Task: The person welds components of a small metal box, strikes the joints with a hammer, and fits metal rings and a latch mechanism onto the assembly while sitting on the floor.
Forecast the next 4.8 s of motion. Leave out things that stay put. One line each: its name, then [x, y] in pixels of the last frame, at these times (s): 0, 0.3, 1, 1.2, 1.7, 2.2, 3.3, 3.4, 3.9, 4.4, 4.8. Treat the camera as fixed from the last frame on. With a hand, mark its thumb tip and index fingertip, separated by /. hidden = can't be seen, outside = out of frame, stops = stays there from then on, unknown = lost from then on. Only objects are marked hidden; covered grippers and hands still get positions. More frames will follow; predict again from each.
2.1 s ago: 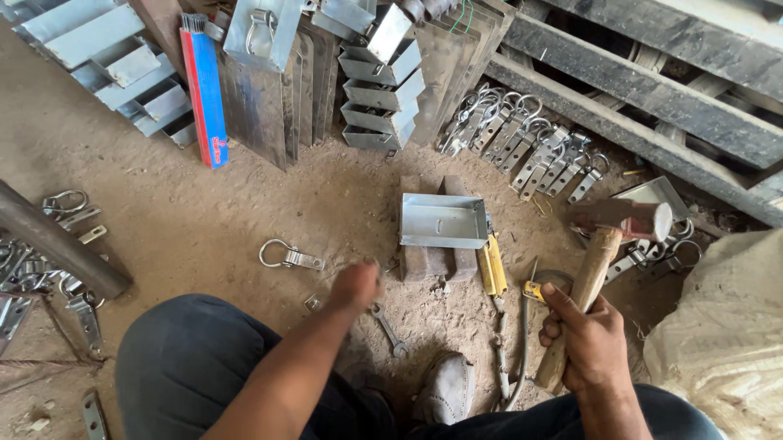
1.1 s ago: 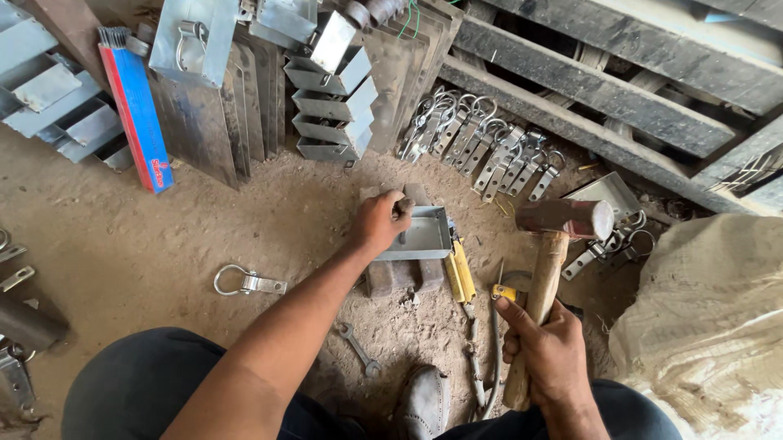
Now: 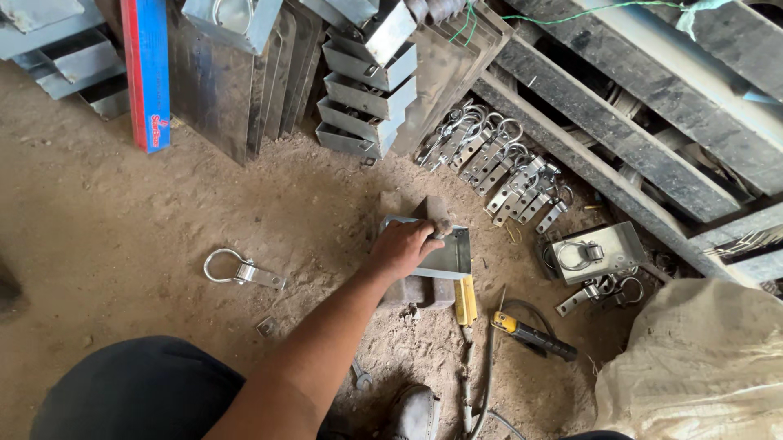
wooden-handled hammer: [624, 276] [596, 255] [497, 265] [487, 267] [480, 261] [519, 399] [467, 421] [462, 416] [461, 411] [476, 391] [462, 377]
steel chisel: [436, 232] [429, 235] [427, 241] [432, 245] [432, 237] [452, 220] [334, 318] [335, 277] stops
steel ring latch with hinged plate: [245, 271] [245, 271] [245, 271] [245, 271] [245, 271] [245, 271] [245, 271] [245, 271] [256, 280] [252, 275] [229, 255]
left hand: [442, 243]/[433, 230] [440, 245]/[432, 232] [435, 246]/[425, 234] [434, 246]/[425, 232] [436, 245]/[429, 231] [439, 207]/[436, 202] [335, 291]/[325, 292] [320, 268]/[317, 264] [271, 276]/[273, 279] [269, 278]/[277, 266] [244, 259]/[243, 255]
right hand: [576, 298]/[563, 292] [512, 284]/[506, 284] [477, 259]/[473, 281] [472, 262]/[474, 298] [466, 262]/[470, 291] [476, 351]/[492, 357] [440, 384]/[449, 384] [453, 388]/[442, 384] [461, 391]/[431, 385] [455, 381]/[454, 373] [460, 362]/[457, 356]

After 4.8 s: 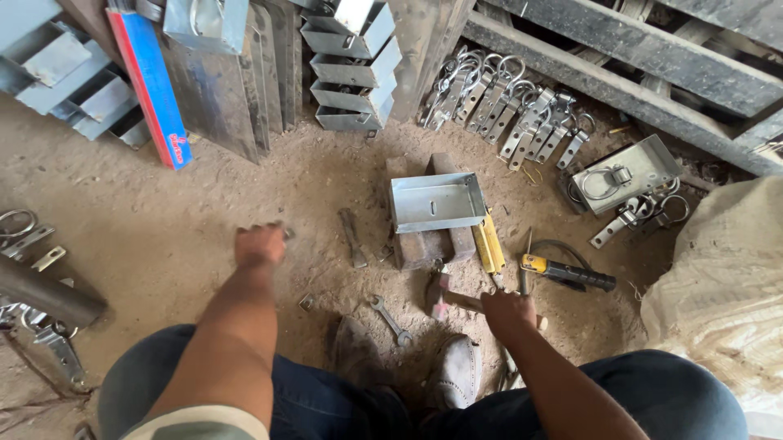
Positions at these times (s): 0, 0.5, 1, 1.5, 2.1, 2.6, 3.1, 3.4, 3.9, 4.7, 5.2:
wooden-handled hammer: [467, 302] [452, 339] [427, 305] stops
steel ring latch with hinged plate: [263, 238] [232, 149] [333, 223] [342, 222] [355, 225] [347, 226] [337, 222] [343, 233] [361, 243] [361, 244] [352, 291]
open-ended wrench: [390, 320] [390, 320] [390, 320] [389, 326] [416, 238] [402, 259] [396, 264] [391, 268] [401, 266] [396, 269] [395, 293]
left hand: [276, 239]/[275, 236] [202, 129]/[212, 128] [311, 178]/[334, 200] [342, 176]/[360, 198] [365, 196]/[385, 208] [357, 202]/[384, 219] [354, 212]/[380, 229] [348, 207]/[384, 240] [370, 205]/[388, 232] [363, 205]/[383, 240] [388, 243]/[387, 283]
right hand: [492, 309]/[489, 304] [442, 324]/[443, 304] [389, 325]/[404, 316] [393, 332]/[397, 327] [435, 260]/[441, 239] [414, 276]/[415, 255] [410, 282]/[410, 266] [410, 280]/[409, 268] [415, 270]/[411, 268] [407, 276]/[407, 271] [410, 298]/[408, 283]

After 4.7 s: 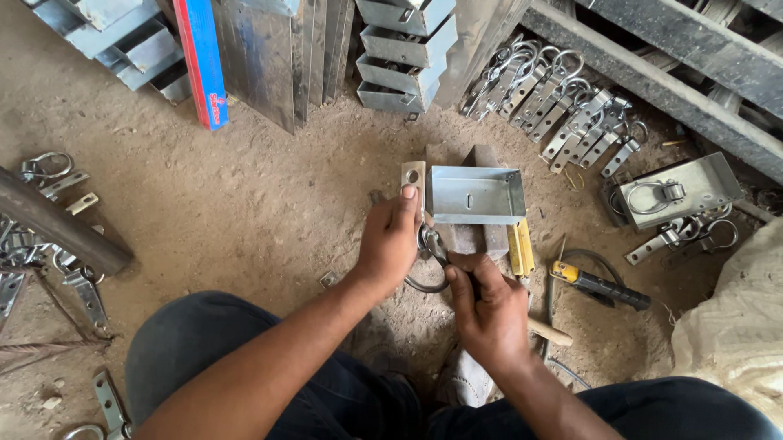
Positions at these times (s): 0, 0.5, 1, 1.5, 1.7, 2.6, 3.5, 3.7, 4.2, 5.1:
steel ring latch with hinged plate: [421, 235] [405, 285] [406, 223] [408, 226] [428, 226] [475, 252] [465, 233] [462, 229] [470, 250] [436, 320]
open-ended wrench: [447, 263] [446, 290] [743, 254] [444, 250] [500, 239] [489, 249] [492, 239] [488, 243] [492, 239] [434, 300]
left hand: [411, 190]/[427, 228] [433, 233]/[427, 275] [396, 190]/[424, 220] [389, 186]/[428, 220] [424, 205]/[442, 218] [444, 252]/[455, 219] [435, 212]/[445, 224] [441, 219]/[450, 216] [446, 239]/[454, 211] [436, 221]/[435, 212]
right hand: [452, 271]/[451, 264] [456, 295]/[455, 278] [600, 274]/[596, 247] [468, 276]/[467, 263] [491, 254]/[473, 253] [475, 267]/[462, 262] [478, 260]/[464, 253] [476, 260]/[464, 256] [478, 257]/[465, 249] [436, 313]/[435, 304]

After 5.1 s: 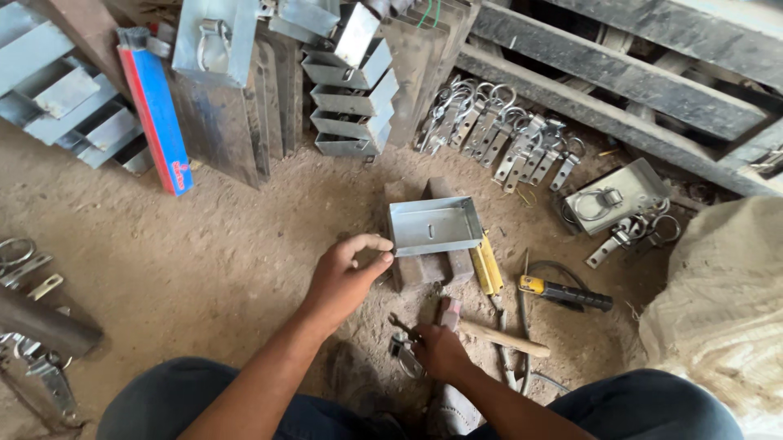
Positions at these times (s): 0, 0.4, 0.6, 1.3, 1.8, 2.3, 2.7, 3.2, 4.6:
open metal box with slot: [434, 226] [434, 226] [434, 226] [428, 225] [434, 225] [402, 232] [418, 239] [426, 219] [426, 228]
left hand: [389, 257]/[388, 248] [381, 253]/[377, 239] [381, 252]/[378, 239] [378, 253]/[376, 240] [384, 246]/[378, 221] [384, 245]/[362, 193] [407, 258]/[390, 216] [421, 236]/[396, 199] [414, 249]/[411, 186]
right hand: [413, 345]/[411, 336] [422, 355]/[416, 331] [402, 356]/[390, 336] [426, 269]/[430, 222] [435, 239]/[431, 238] [445, 226]/[438, 221] [457, 222]/[442, 217] [504, 253]/[493, 242] [444, 265]/[462, 200]

